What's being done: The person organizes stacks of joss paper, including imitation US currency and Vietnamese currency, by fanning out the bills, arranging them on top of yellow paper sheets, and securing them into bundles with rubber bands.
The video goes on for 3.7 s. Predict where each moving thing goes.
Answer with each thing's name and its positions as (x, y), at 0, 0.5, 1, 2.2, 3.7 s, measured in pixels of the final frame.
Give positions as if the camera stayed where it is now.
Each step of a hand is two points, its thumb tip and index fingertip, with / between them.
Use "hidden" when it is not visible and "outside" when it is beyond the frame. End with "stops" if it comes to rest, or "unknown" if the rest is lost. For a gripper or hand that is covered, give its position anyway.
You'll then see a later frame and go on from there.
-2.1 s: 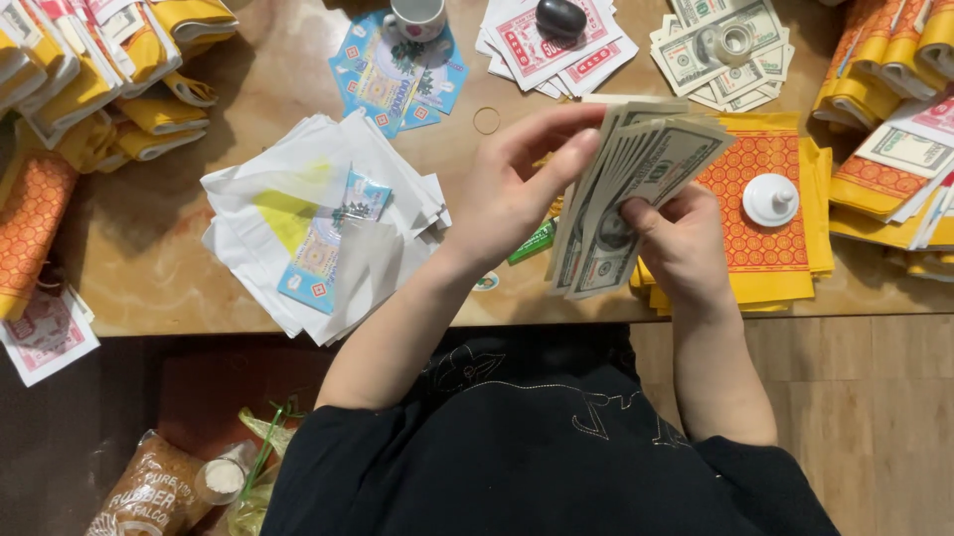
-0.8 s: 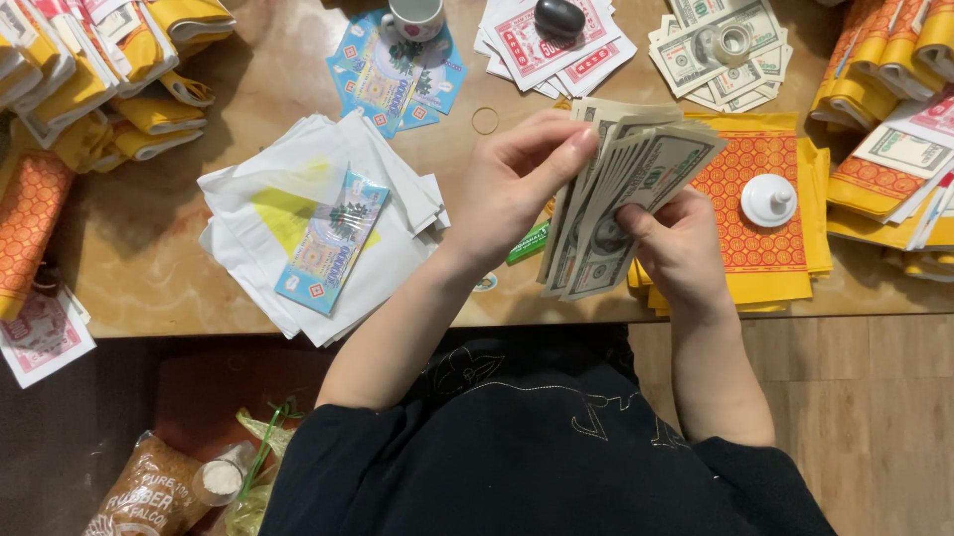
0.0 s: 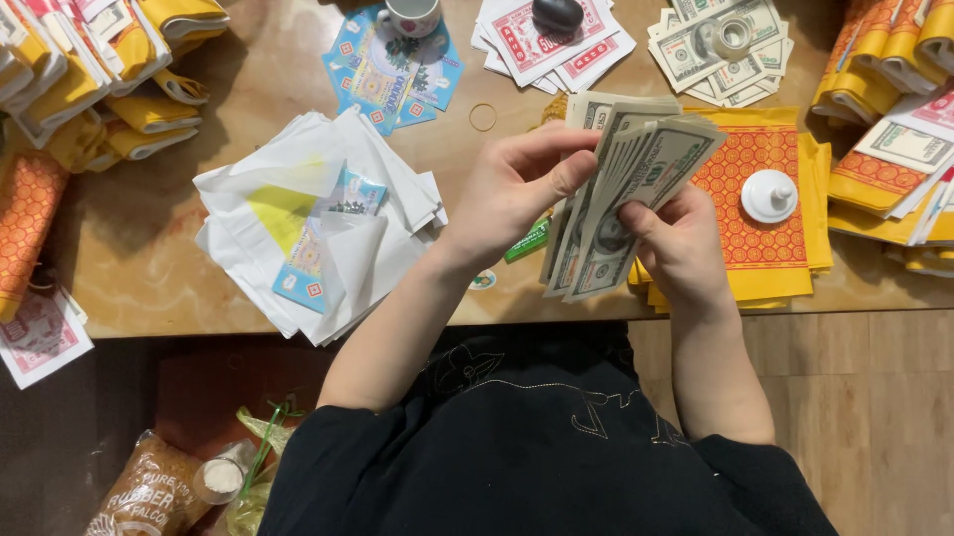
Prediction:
stack of imitation dollar bills: (626, 191) (623, 190) (626, 165) (693, 153) (854, 137)
left hand: (587, 163)/(609, 143) (587, 156)/(588, 138) (609, 203)/(615, 164) (610, 251)/(619, 231) (577, 141)/(590, 71)
right hand: (632, 209)/(622, 173) (627, 208)/(621, 175) (629, 194)/(630, 172) (698, 131)/(672, 102) outside/(935, 54)

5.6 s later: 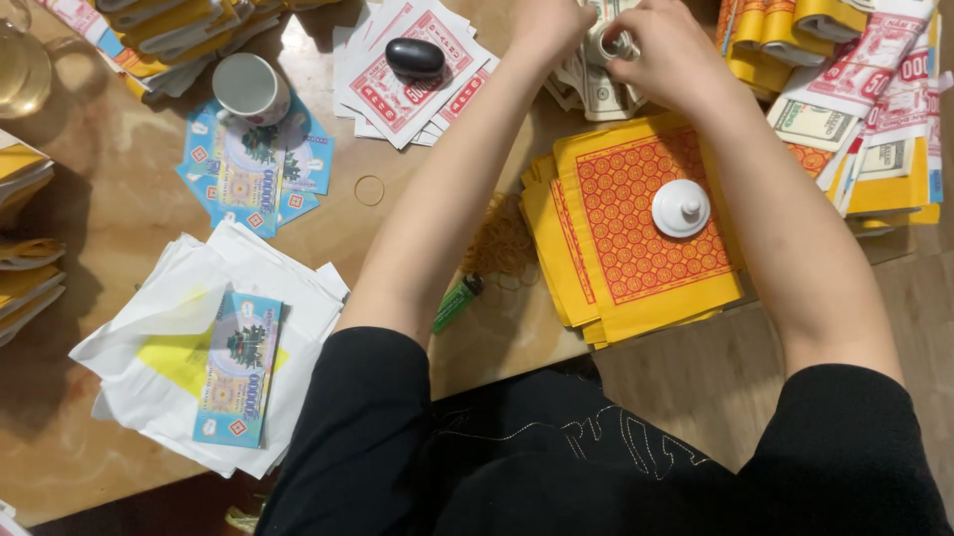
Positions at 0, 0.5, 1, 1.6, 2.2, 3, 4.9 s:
stack of imitation dollar bills: (604, 60) (555, 69) (536, 183) (504, 222) (501, 234) (485, 217) (583, 68)
small clear glass paperweight: (620, 42) hidden hidden hidden hidden hidden outside
left hand: (589, 7)/(572, 3) (556, 38)/outside (449, 136)/(471, 107) (404, 197)/(434, 170) (430, 226)/(440, 189) (476, 315)/(480, 286) (588, 45)/(586, 29)
right hand: (613, 58)/(615, 38) (618, 10)/(608, 13) (559, 168)/(553, 154) (534, 203)/(524, 188) (534, 205)/(527, 197) (533, 231)/(519, 205) (669, 4)/outside

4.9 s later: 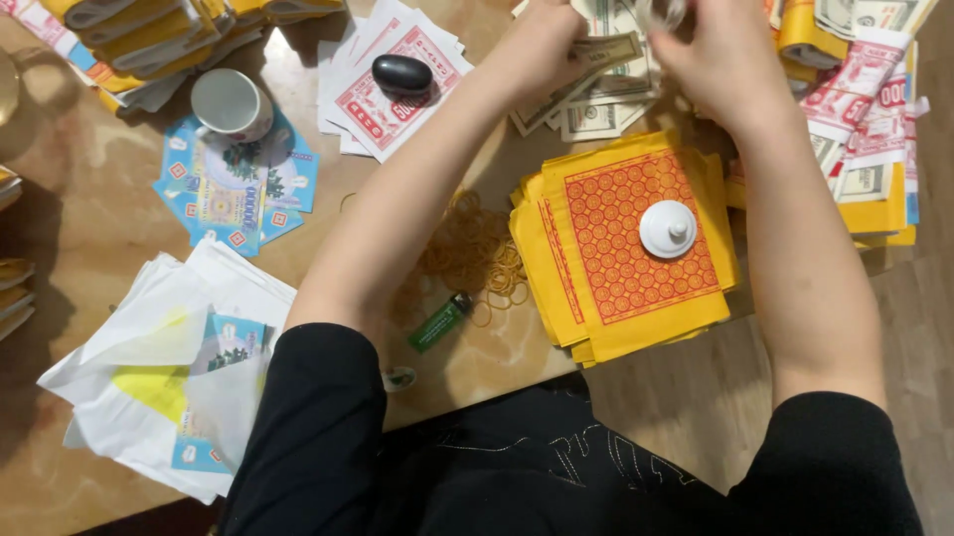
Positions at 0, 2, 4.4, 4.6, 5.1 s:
stack of imitation dollar bills: (574, 77) outside outside stops
folded yellow and orange joss paper bundle: outside outside hidden (193, 220) (429, 227)
small clear glass paperweight: (666, 12) hidden (579, 79) stops
left hand: (580, 56)/(578, 41) outside unknown
right hand: (658, 21)/outside (597, 272)/(603, 259) (393, 418)/(385, 421) (295, 485)/(279, 409) (341, 354)/(332, 283)

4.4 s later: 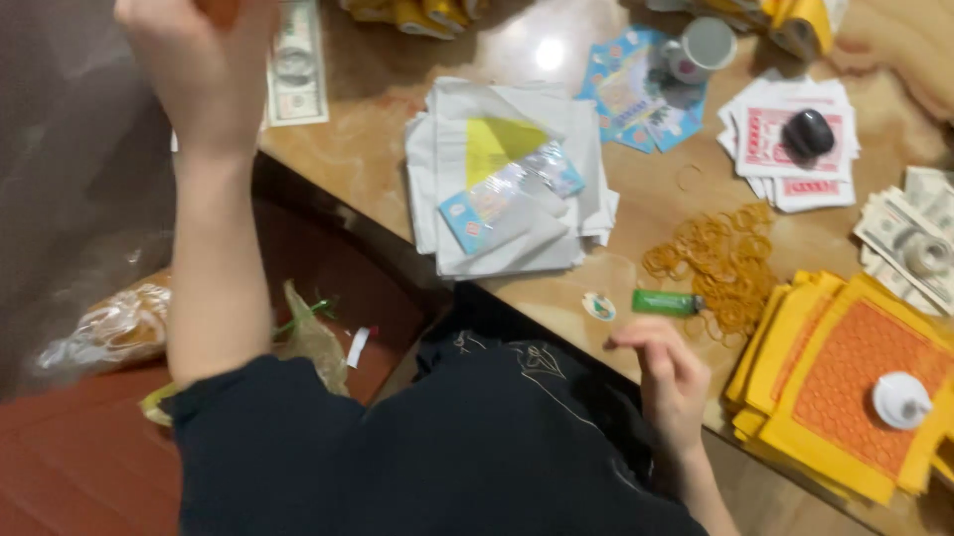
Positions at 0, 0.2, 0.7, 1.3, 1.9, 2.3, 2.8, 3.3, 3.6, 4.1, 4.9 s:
thin bunch of imitation dollar bills: (912, 256) (912, 256) (912, 256) (912, 256) (912, 256) (912, 256) (912, 256) (912, 256) (948, 245) outside outside
folded yellow and orange joss paper bundle: hidden (530, 117) (752, 284) (795, 345) (887, 310) (930, 302) (835, 298) (745, 285) (738, 283) (726, 280) (763, 276)
small clear glass paperweight: (929, 256) (929, 256) (929, 256) (929, 256) (929, 256) (929, 256) (929, 256) (913, 258) (927, 249) outside outside
right hand: (654, 337)/(626, 336) (709, 299)/(713, 249) (768, 257)/(782, 214) (822, 328)/(810, 264) outside/(916, 221) outside (877, 248)/(850, 215) (917, 242)/(926, 231) (900, 247)/(919, 220) outside outside

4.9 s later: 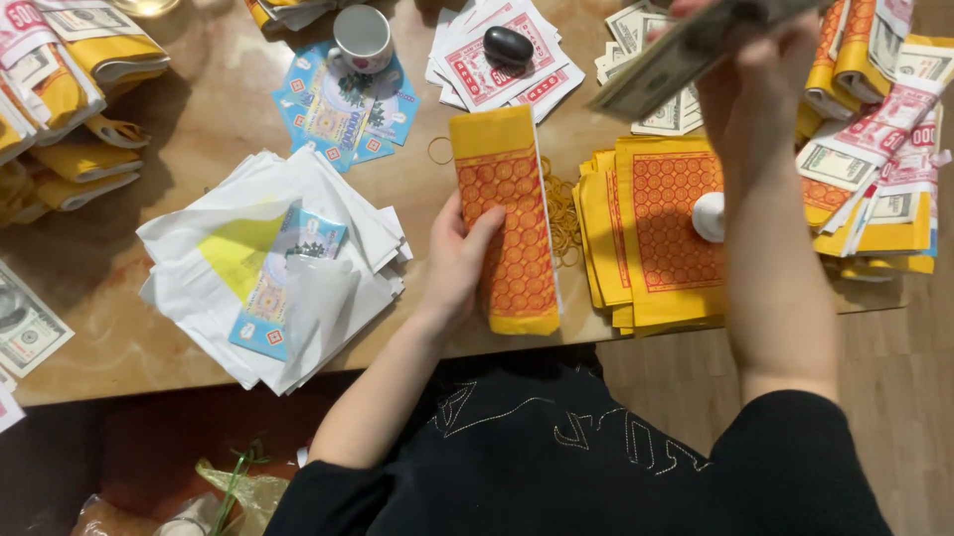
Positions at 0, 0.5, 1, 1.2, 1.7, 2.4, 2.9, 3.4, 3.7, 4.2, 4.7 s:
thin bunch of imitation dollar bills: hidden hidden hidden hidden (393, 384) (388, 374) (352, 354) (122, 261) (122, 268) (159, 271) (168, 320)
folded yellow and orange joss paper bundle: (507, 223) (537, 225) (548, 216) (546, 208) (528, 187) (533, 185) (513, 174) (103, 240) (153, 229) (206, 209) (282, 189)
blue imitation Vietnamese banknotes: (340, 110) (340, 110) (340, 110) (340, 110) (340, 110) (340, 110) (340, 110) (340, 110) (317, 113) (304, 67) (325, 159)
left hand: (499, 209)/(499, 184) (531, 213)/(527, 188) (543, 209)/(537, 176) (539, 202)/(532, 173) (515, 185)/(516, 162) (520, 197)/(516, 162) (504, 199)/(494, 169) (105, 266)/(81, 234) (150, 254)/(127, 224) (211, 237)/(195, 204) (285, 205)/(285, 155)
right hand: (735, 27)/outside (716, 145)/(703, 94) (631, 190)/(640, 135) (636, 182)/(608, 153) (541, 225)/(574, 147) (539, 222)/(602, 118) (538, 215)/(568, 139) (370, 125)/(353, 113) (358, 112)/(338, 108) (322, 77)/(308, 64) (353, 207)/(325, 184)

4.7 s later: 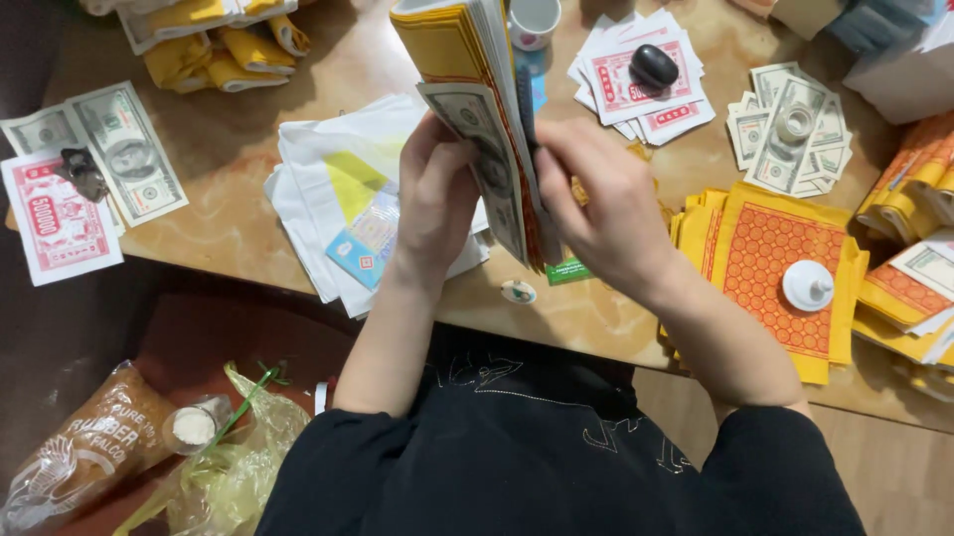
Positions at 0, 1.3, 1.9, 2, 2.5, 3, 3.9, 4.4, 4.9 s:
thin bunch of imitation dollar bills: (489, 164) (563, 167) (554, 177) (553, 174) (560, 168) (530, 185) (484, 154) stops
folded yellow and orange joss paper bundle: (480, 127) (555, 142) (552, 154) (550, 153) (558, 143) (522, 153) (478, 132) stops
left hand: (465, 145)/(481, 102) (538, 160)/(523, 108) (532, 156)/(526, 110) (533, 157)/(527, 111) (547, 162)/(524, 113) (525, 111)/(539, 104) (477, 147)/(478, 124) stops
right hand: (546, 156)/(534, 128) (598, 135)/(598, 99) (617, 164)/(631, 88) (617, 162)/(628, 86) (583, 164)/(610, 107) (541, 226)/(544, 181) (640, 82)/(651, 47) unknown

